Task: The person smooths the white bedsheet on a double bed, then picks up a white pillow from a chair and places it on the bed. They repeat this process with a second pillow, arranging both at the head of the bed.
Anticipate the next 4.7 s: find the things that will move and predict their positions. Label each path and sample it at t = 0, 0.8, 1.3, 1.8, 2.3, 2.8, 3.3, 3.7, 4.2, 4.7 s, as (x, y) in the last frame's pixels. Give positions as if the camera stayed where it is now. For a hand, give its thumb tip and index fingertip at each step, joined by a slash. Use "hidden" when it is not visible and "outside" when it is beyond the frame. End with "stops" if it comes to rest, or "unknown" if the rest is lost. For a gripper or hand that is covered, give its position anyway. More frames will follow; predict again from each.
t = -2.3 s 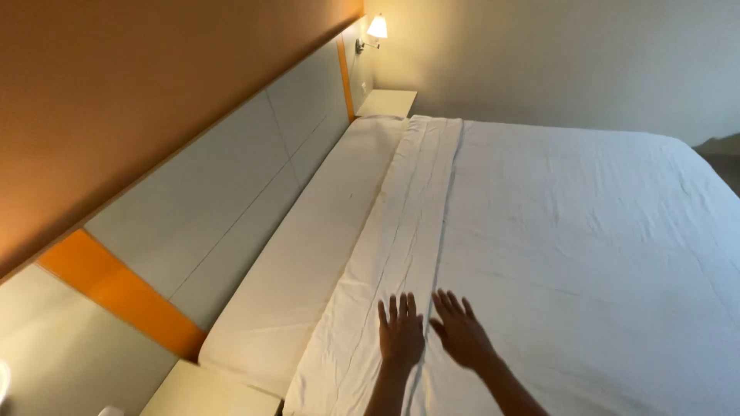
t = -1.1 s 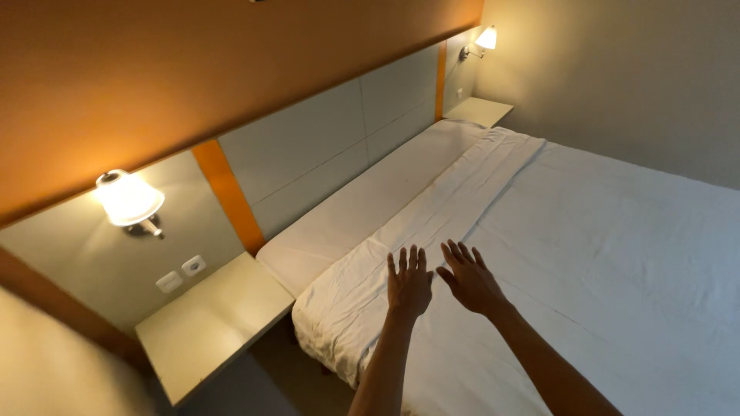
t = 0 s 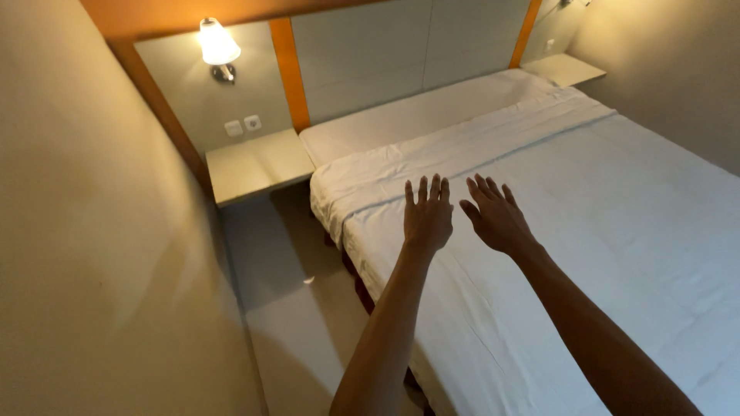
left hand: (449, 208)/(443, 179) (485, 302)/(471, 266) (568, 408)/(547, 364) outside outside outside outside outside outside outside
right hand: (463, 205)/(470, 181) (520, 282)/(518, 247) (637, 391)/(622, 340) outside outside outside outside outside outside outside

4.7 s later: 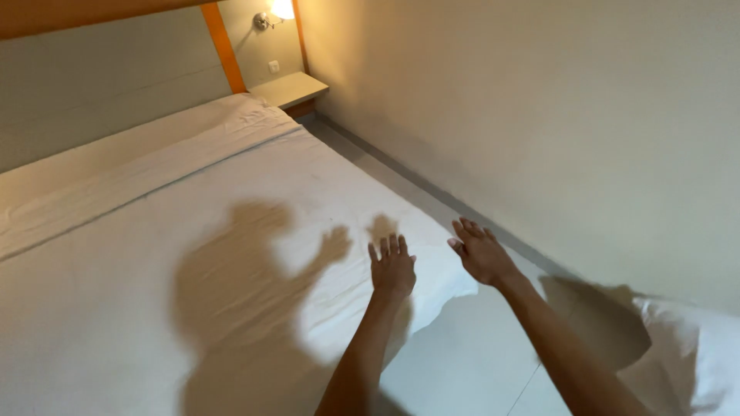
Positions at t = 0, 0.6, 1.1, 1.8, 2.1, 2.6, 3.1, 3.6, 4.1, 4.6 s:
left hand: (412, 257)/(400, 236) (414, 252)/(398, 239) (414, 251)/(396, 243) (427, 273)/(413, 252) (432, 264)/(421, 253) (441, 262)/(430, 255) (449, 265)/(438, 243) (454, 256)/(445, 241) (421, 300)/(409, 272) (426, 286)/(416, 270)
right hand: (449, 242)/(454, 222) (450, 221)/(444, 205) (428, 216)/(419, 205) (432, 264)/(422, 239) (437, 263)/(427, 245) (447, 259)/(435, 249) (460, 255)/(452, 236) (463, 246)/(451, 236) (447, 284)/(436, 258) (439, 275)/(427, 265)

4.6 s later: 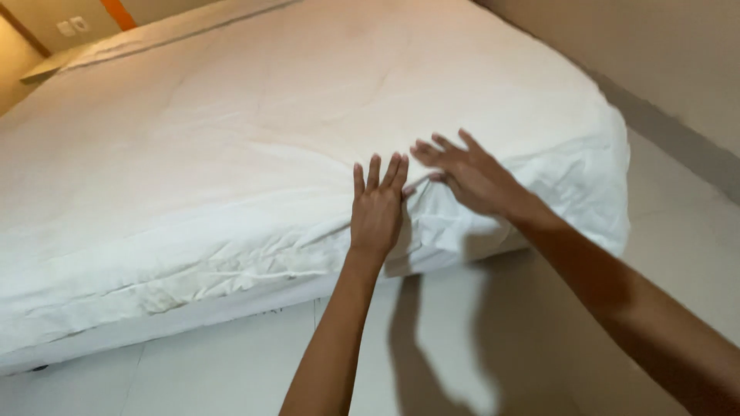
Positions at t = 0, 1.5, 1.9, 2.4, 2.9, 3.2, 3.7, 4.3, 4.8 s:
left hand: (412, 192)/(402, 158) (243, 221)/(245, 188) (242, 194)/(247, 162) (236, 206)/(234, 175) (241, 224)/(222, 196) (230, 213)/(201, 166) (220, 202)/(220, 174) (218, 207)/(213, 180) (226, 222)/(212, 182)
right hand: (431, 176)/(413, 150) (284, 207)/(254, 180) (268, 195)/(258, 156) (257, 202)/(248, 165) (265, 198)/(252, 168) (247, 209)/(247, 159) (241, 202)/(230, 171) (235, 203)/(225, 175) (227, 225)/(221, 178)

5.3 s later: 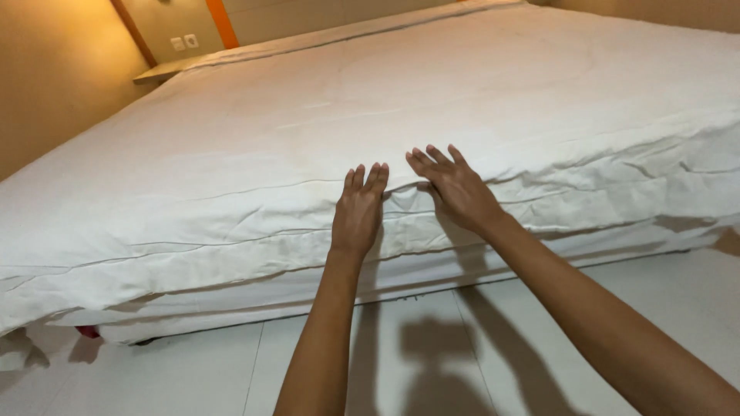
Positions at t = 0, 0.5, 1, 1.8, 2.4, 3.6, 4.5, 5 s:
left hand: (386, 193)/(385, 165) (375, 185)/(356, 141) (355, 181)/(353, 158) (317, 193)/(311, 161) (312, 206)/(308, 172) (310, 194)/(311, 164) (257, 228)/(228, 173) (227, 201)/(236, 169)
right hand: (422, 181)/(410, 150) (393, 183)/(392, 138) (380, 179)/(373, 149) (322, 193)/(315, 158) (317, 206)/(318, 166) (317, 199)/(310, 165) (255, 222)/(253, 173) (241, 204)/(237, 170)

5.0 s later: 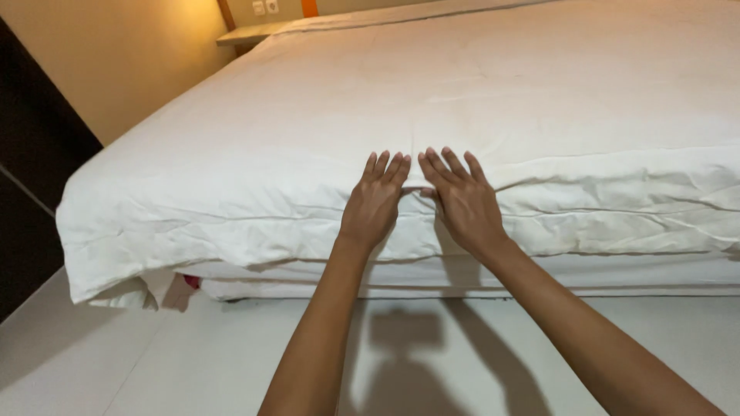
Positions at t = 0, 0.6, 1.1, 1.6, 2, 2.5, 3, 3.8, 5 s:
left hand: (392, 186)/(406, 154) (408, 189)/(409, 160) (403, 191)/(402, 163) (399, 198)/(400, 166) (360, 199)/(357, 164) (356, 204)/(355, 174) (331, 191)/(329, 165) (314, 192)/(312, 162) (270, 208)/(273, 183)
right hand: (421, 189)/(422, 155) (426, 193)/(426, 159) (421, 192)/(420, 160) (405, 205)/(410, 165) (380, 204)/(383, 162) (376, 209)/(376, 174) (341, 199)/(340, 162) (319, 196)/(311, 161) (282, 213)/(280, 180)

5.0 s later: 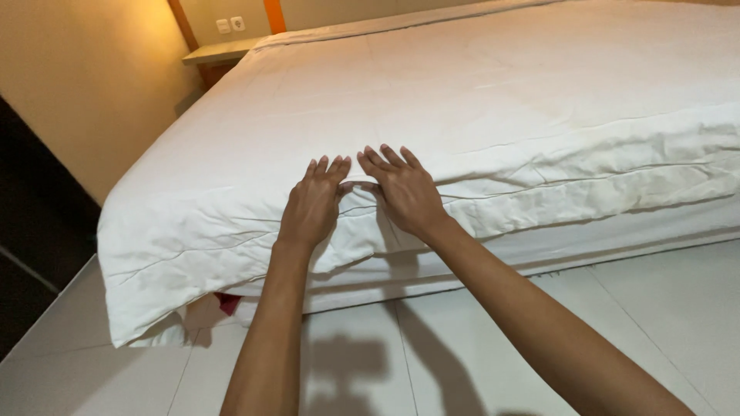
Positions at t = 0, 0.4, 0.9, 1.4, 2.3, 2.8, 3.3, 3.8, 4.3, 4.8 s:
left hand: (350, 185)/(348, 161) (321, 198)/(307, 154) (314, 190)/(311, 161) (276, 185)/(284, 162) (249, 192)/(246, 158) (236, 207)/(231, 161) (212, 198)/(222, 166) (220, 211)/(222, 178) (183, 207)/(171, 158) (201, 209)/(184, 171)
right hand: (366, 188)/(361, 155) (329, 193)/(335, 149) (326, 193)/(327, 155) (305, 186)/(301, 152) (262, 194)/(265, 152) (253, 194)/(259, 149) (250, 199)/(244, 162) (233, 215)/(230, 174) (204, 204)/(201, 153) (231, 212)/(210, 172)

